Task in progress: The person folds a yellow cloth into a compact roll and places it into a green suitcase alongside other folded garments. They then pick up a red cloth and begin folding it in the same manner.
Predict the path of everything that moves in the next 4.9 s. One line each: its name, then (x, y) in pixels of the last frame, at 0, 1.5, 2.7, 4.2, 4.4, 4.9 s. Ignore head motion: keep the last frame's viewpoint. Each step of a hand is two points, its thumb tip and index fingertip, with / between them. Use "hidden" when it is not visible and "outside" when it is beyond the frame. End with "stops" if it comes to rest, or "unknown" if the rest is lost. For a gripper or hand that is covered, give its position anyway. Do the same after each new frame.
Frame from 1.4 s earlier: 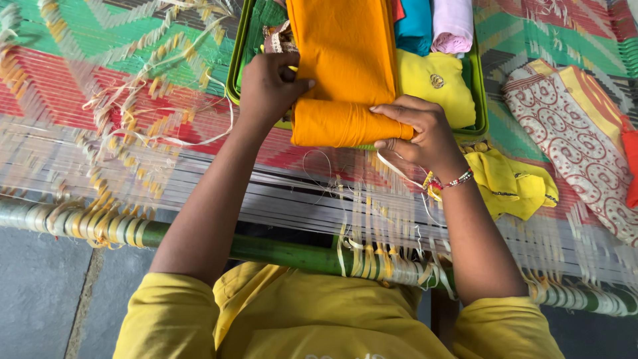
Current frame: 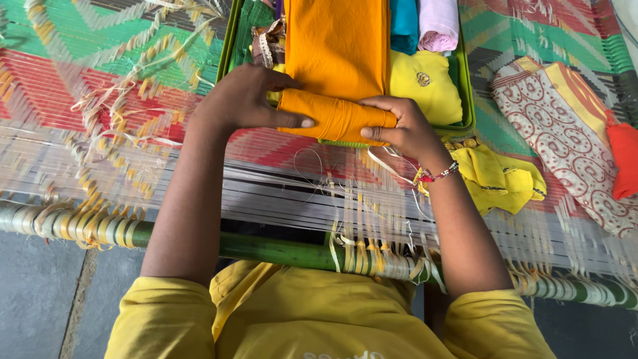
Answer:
left hand: (305, 131)/(295, 87) (309, 83)/(295, 76) (313, 116)/(295, 64) (312, 102)/(300, 49) (309, 110)/(303, 55) (310, 115)/(300, 68)
right hand: (361, 134)/(358, 108) (362, 135)/(379, 72) (374, 120)/(378, 97) (377, 100)/(378, 93) (373, 99)/(376, 88) (360, 123)/(385, 70)

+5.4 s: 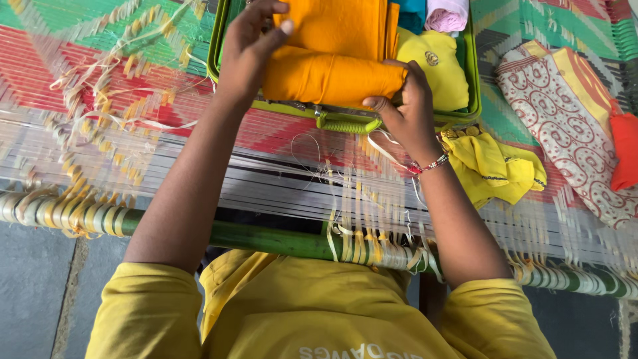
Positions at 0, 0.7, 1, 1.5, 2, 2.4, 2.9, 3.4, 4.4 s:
orange-yellow cloth: (335, 66) (324, 86) (320, 93) (317, 89) (330, 89) (329, 83) (335, 76) (367, 70) (395, 96)
left hand: (285, 24)/(287, 16) (275, 21)/(267, 29) (292, 31)/(281, 16) (310, 44)/(294, 21) (308, 60)/(303, 28) (305, 102)/(309, 49) (306, 61)/(299, 32) (339, 64)/(332, 33) (371, 94)/(373, 65)
right hand: (362, 100)/(384, 67) (368, 121)/(373, 100) (359, 128)/(363, 110) (375, 119)/(365, 96) (369, 103)/(372, 86) (385, 89)/(389, 67) (425, 72)/(407, 80) (387, 88)/(394, 67) (375, 120)/(404, 67)

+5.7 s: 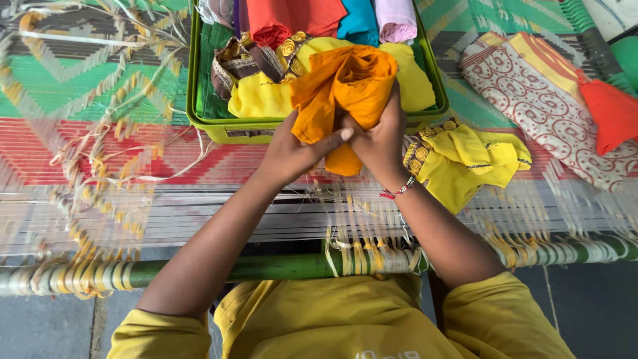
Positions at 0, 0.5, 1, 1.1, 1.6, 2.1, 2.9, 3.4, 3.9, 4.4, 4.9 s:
orange-yellow cloth: (347, 102) (324, 94) (294, 86) (297, 82) (273, 94) (281, 97) (260, 119) (273, 90) (160, 54) (165, 57) (166, 59)
rolled coral-pink cloth: (294, 18) (294, 18) (294, 18) (294, 18) (294, 18) (294, 18) (294, 18) (294, 18) outside (271, 5) (269, 1)
left hand: (346, 133)/(330, 93) (327, 123)/(325, 93) (270, 93)/(275, 71) (266, 91)/(274, 71) (283, 102)/(282, 81) (262, 90)/(281, 74) (226, 78)/(228, 64) (275, 89)/(271, 74) (132, 37)/(157, 26) (140, 33)/(166, 30) (143, 38)/(171, 35)
right hand: (339, 110)/(369, 70) (322, 115)/(369, 66) (316, 137)/(339, 86) (310, 137)/(345, 75) (300, 151)/(317, 88) (315, 162)/(315, 95) (292, 168)/(294, 115) (301, 163)/(309, 99) outside (261, 3)/outside outside

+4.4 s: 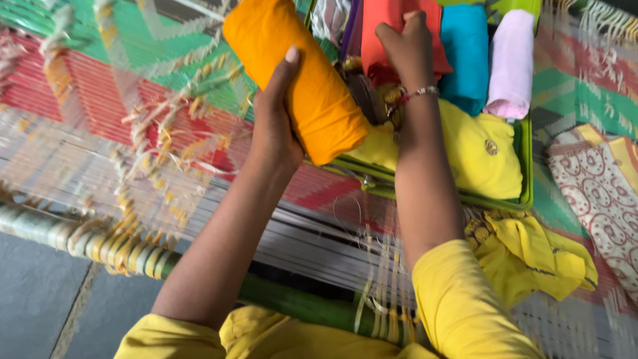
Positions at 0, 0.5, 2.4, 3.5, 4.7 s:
orange-yellow cloth: (299, 80) (298, 81) (392, 5) (340, 27) (385, 34)
rolled coral-pink cloth: (394, 38) (397, 37) (477, 7) (409, 22) (428, 22)
left hand: (291, 54)/(308, 51) (291, 59)/(309, 56) outside outside (392, 7)/outside
right hand: (381, 30)/(409, 22) (396, 29)/(412, 4) outside (411, 36)/(408, 11) (407, 49)/(415, 15)

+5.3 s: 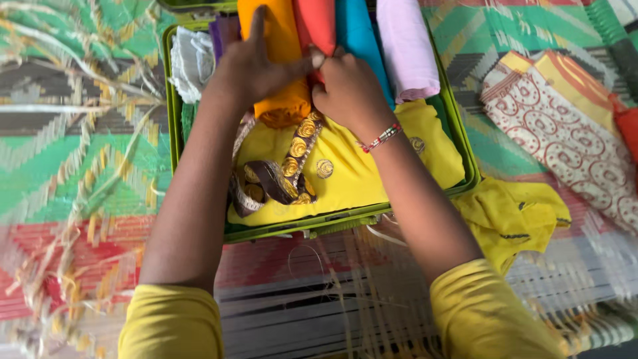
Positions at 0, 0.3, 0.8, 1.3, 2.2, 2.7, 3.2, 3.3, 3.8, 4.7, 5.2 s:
orange-yellow cloth: (277, 55) (280, 49) (283, 42) (312, 49) (297, 29) (295, 36) (297, 44) (300, 44) (309, 49) (316, 55) (316, 55)
bright red cloth with drawstring: (628, 128) (628, 128) (628, 128) (628, 128) (628, 128) (628, 128) (628, 128) (628, 128) (628, 128) (628, 128) outside
rolled coral-pink cloth: (316, 32) (319, 40) (325, 51) (352, 53) (338, 48) (332, 60) (333, 54) (335, 54) (356, 56) stops
rolled teal cloth: (359, 40) (359, 40) (359, 40) (387, 55) (369, 55) (378, 48) (389, 57) stops
rolled lilac cloth: (407, 47) (407, 47) (407, 47) (412, 50) (429, 52) (421, 52) stops
left hand: (300, 60)/(255, 9) (294, 51)/outside (301, 51)/(256, 0) (340, 45)/(298, 7) (336, 53)/(320, 11) (332, 83)/(295, 13) (318, 61)/outside (316, 67)/(274, 5) (331, 72)/(288, 14) (361, 256)/(356, 191) (341, 251)/(346, 225)
right hand: (320, 84)/(311, 47) (330, 78)/(313, 40) (386, 27)/(381, 14) (383, 35)/(395, 1) (334, 38)/outside (320, 41)/(328, 19) (323, 57)/(330, 5) (323, 56)/(328, 4) (467, 164)/(448, 125) (568, 177)/(602, 153) outside

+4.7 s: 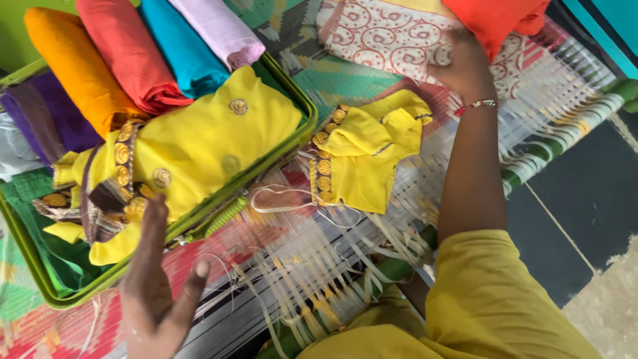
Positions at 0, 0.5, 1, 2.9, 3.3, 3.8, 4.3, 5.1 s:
bright red cloth with drawstring: (496, 16) (512, 23) (108, 257) outside (31, 130) (40, 217) (86, 195) (79, 195)
left hand: (200, 258)/(153, 204) (199, 258)/(190, 232) (53, 293)/(121, 204) (0, 104)/outside (106, 271)/(32, 229) (108, 271)/outside (154, 262)/(140, 244) (167, 257)/(103, 222)
right hand: (424, 71)/(440, 34) (489, 14)/(500, 11) (309, 129)/(305, 136) (118, 60)/(103, 22) (127, 143)/(88, 139) (161, 233)/(110, 236) (211, 244)/(203, 228) (193, 245)/(196, 230)

